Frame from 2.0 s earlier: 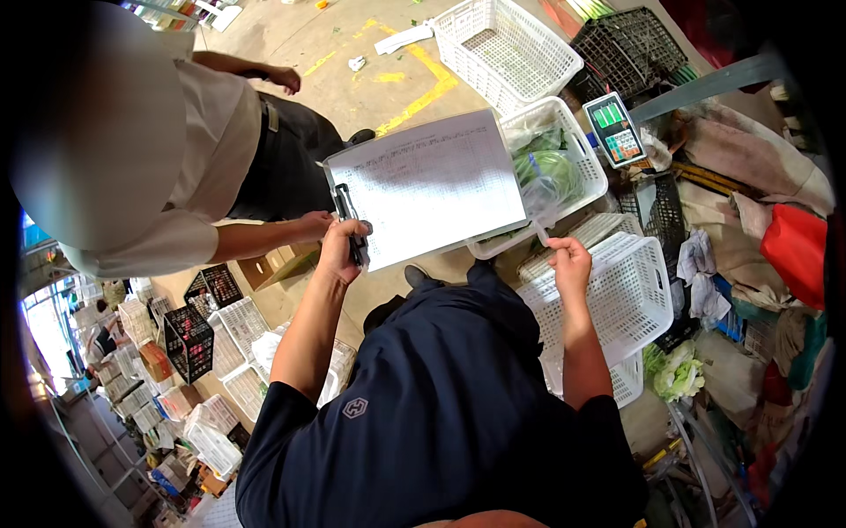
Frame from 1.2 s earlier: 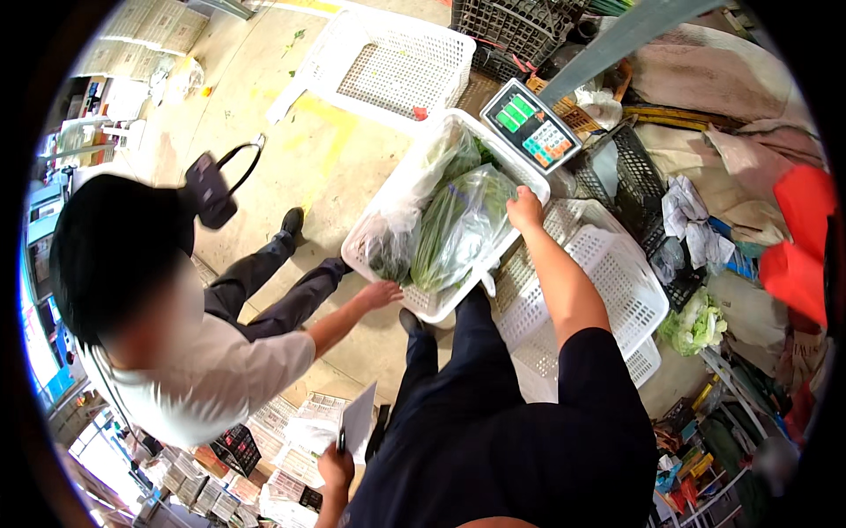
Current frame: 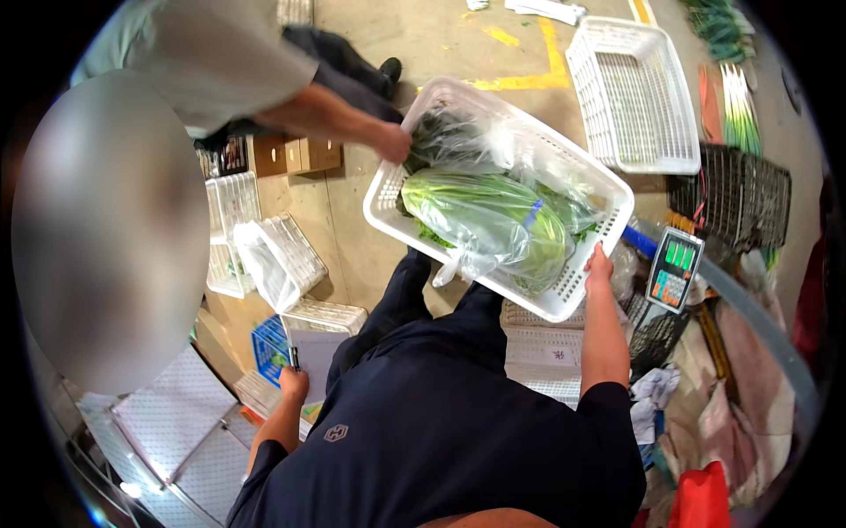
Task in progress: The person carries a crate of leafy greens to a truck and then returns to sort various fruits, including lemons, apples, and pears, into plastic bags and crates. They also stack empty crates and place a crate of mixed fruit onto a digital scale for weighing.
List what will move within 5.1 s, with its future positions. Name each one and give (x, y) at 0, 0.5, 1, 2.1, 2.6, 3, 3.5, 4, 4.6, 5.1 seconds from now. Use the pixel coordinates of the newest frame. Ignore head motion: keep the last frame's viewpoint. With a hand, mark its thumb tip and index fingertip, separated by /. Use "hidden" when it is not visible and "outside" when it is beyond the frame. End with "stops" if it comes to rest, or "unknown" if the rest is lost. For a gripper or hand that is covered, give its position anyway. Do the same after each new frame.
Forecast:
clipboard with paper: (317, 363) (313, 247) (267, 170) outside outside outside outside hidden hidden hidden
black pen: (293, 358) (296, 244) (246, 177) outside outside outside outside hidden hidden hidden
white crate of leafy greens: (497, 201) (485, 73) outside outside hidden hidden hidden hidden hidden hidden
left hand: (298, 374)/(297, 375) (302, 257)/(301, 262) (253, 185)/(252, 190) outside outside outside outside unknown
right hand: (597, 242)/(592, 254) (587, 143)/(579, 154) outside/(520, 6) outside unknown

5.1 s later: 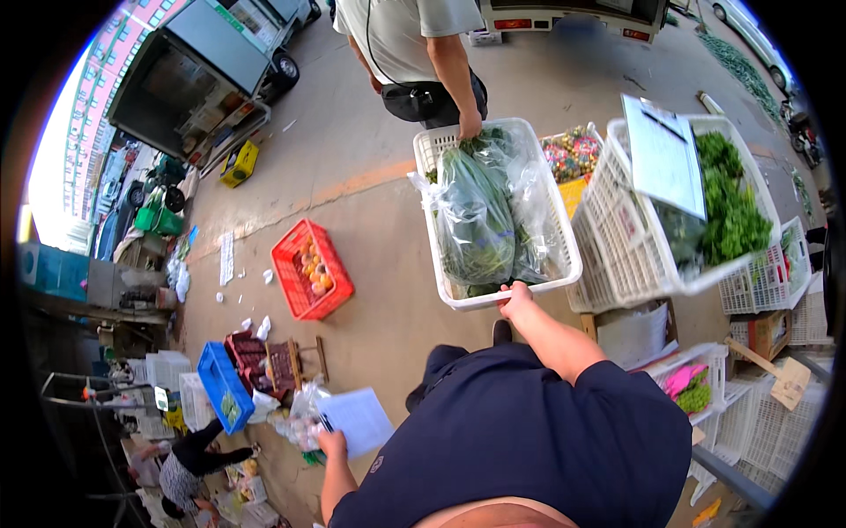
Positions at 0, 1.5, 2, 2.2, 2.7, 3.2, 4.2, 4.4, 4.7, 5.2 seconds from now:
clipboard with paper: (356, 422) (365, 139) (375, 148) (373, 184) (379, 206) (404, 190) (415, 175) (398, 207) (414, 189) (434, 166)
black pen: (326, 424) (354, 129) (364, 141) (362, 175) (364, 198) (388, 185) (400, 169) (383, 209) (405, 191) (417, 162)
white crate of leafy greens: (496, 211) (558, 92) (534, 84) (546, 97) (543, 86) (561, 98) (591, 128) (560, 106) (573, 100) (560, 68)
left hand: (339, 432)/(336, 434) (352, 137)/(349, 139) (365, 145)/(365, 147) (363, 183)/(361, 186) (367, 207)/(365, 210) (392, 192)/(389, 194) (401, 182)/(399, 185) (399, 210)/(397, 213) (407, 195)/(404, 198) (420, 167)/(417, 171)
right hand: (517, 285)/(514, 286) (556, 118)/(546, 119) (529, 93)/(518, 92) (535, 104)/(528, 103) (525, 95)/(518, 93) (553, 86)/(560, 76) (586, 131)/(599, 133) (570, 125)/(589, 132) (568, 118)/(588, 125) (559, 81)/(578, 85)

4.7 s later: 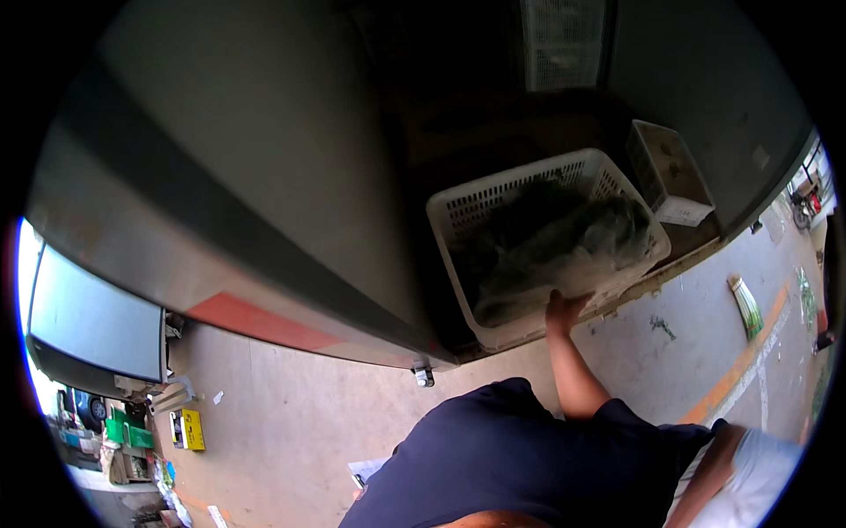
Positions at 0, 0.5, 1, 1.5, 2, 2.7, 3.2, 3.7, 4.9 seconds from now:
clipboard with paper: (368, 471) (380, 451) (388, 476) (332, 488) outside outside outside outside hidden
black pen: (358, 480) (353, 456) (383, 485) (340, 512) outside outside outside outside hidden
white crate of leafy greens: (547, 244) (497, 179) hidden hidden hidden hidden hidden hidden hidden
left hand: (364, 487)/(364, 490) (362, 468)/(361, 471) (395, 487)/(394, 488) (350, 511)/(355, 515) outside outside outside outside unknown
right hand: (557, 293)/(593, 289) (503, 206)/(535, 200) (413, 288)/(415, 264) (438, 376)/(441, 369) (341, 425)/(345, 424) outside outside outside unknown

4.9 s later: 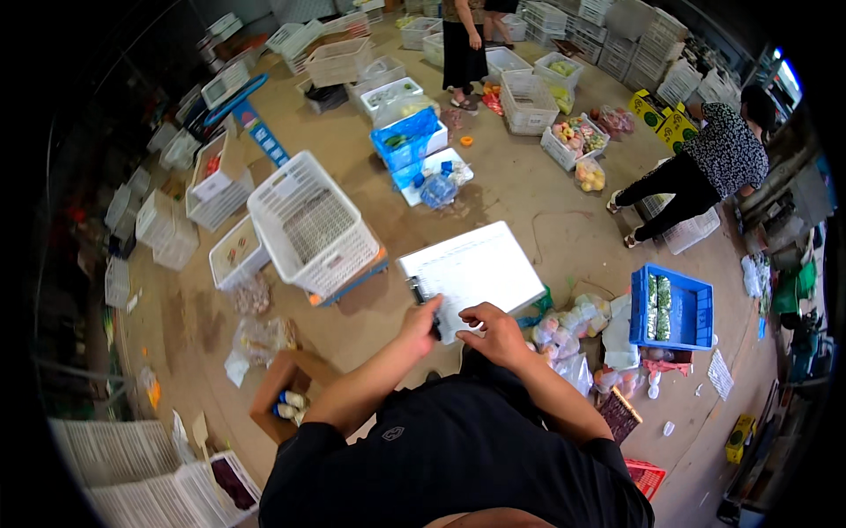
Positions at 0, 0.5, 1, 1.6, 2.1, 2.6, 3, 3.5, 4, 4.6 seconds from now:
clipboard with paper: (472, 277) (486, 145) (449, 95) (414, 56) (407, 33) (393, 20) (397, 10) (396, 2) outside outside
black pen: (424, 306) (450, 153) (495, 79) (481, 40) (437, 22) (399, 17) (406, 7) outside outside outside
left hand: (441, 297)/(446, 297) (461, 147)/(464, 159) (432, 93)/(435, 99) (412, 60)/(409, 66) (408, 33)/(403, 35) (399, 20)/(395, 19) (395, 11)/(395, 10) (388, 2)/(389, 1) outside outside
right hand: (465, 334)/(467, 317) (464, 171)/(467, 165) (503, 86)/(503, 85) (493, 41)/(494, 40) (443, 19)/(443, 18) (400, 16)/(399, 16) (403, 7)/(403, 7) outside outside outside

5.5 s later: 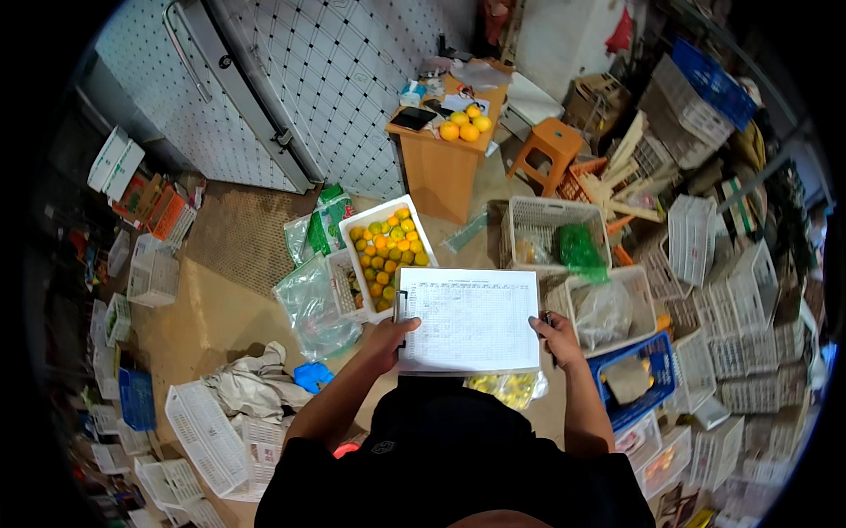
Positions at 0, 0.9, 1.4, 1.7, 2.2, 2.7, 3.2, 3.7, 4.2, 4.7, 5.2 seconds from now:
clipboard with paper: (468, 321) (510, 95) (481, 85) (490, 79) stops
black pen: (547, 325) (526, 123) (490, 107) (460, 86) hidden hidden hidden hidden hidden hidden hidden
left hand: (417, 322)/(423, 318) (383, 214)/(388, 219) (401, 213)/(402, 222) (411, 209)/(412, 219) (434, 252)/(437, 262) (474, 333)/(475, 335) (555, 390)/(548, 392) (542, 425)/(537, 419) (530, 499)/(529, 497) outside outside
right hand: (536, 323)/(536, 327) (526, 103)/(527, 105) (484, 93)/(483, 97) (453, 80)/(449, 79) (432, 70)/(429, 70) (468, 192)/(465, 192) (431, 284)/(425, 288) (394, 426)/(395, 431) outside outside outside

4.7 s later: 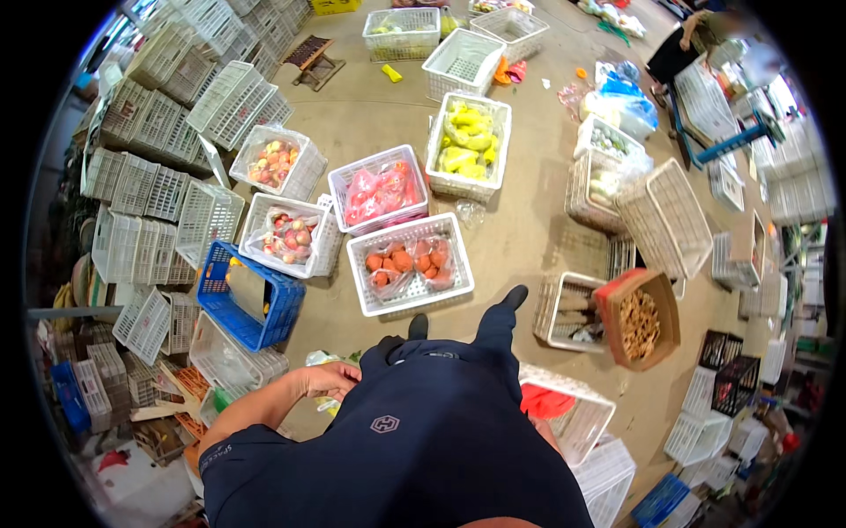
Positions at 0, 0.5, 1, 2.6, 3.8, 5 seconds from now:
empty white crate with paper liner: (464, 63) (464, 63) (464, 63) (471, 72) (354, 22) (202, 62)
empty beige crate: (510, 32) (510, 32) (510, 32) (501, 28) outside outside
left hand: (358, 391)/(365, 387) (466, 292)/(465, 300) (489, 221)/(490, 225) (461, 102)/(455, 111) (377, 47)/(371, 50) (244, 26)/(247, 30)
right hand: (512, 427)/(517, 428) (637, 282)/(636, 279) (611, 136)/(612, 137) (498, 51)/(502, 52) outside outside

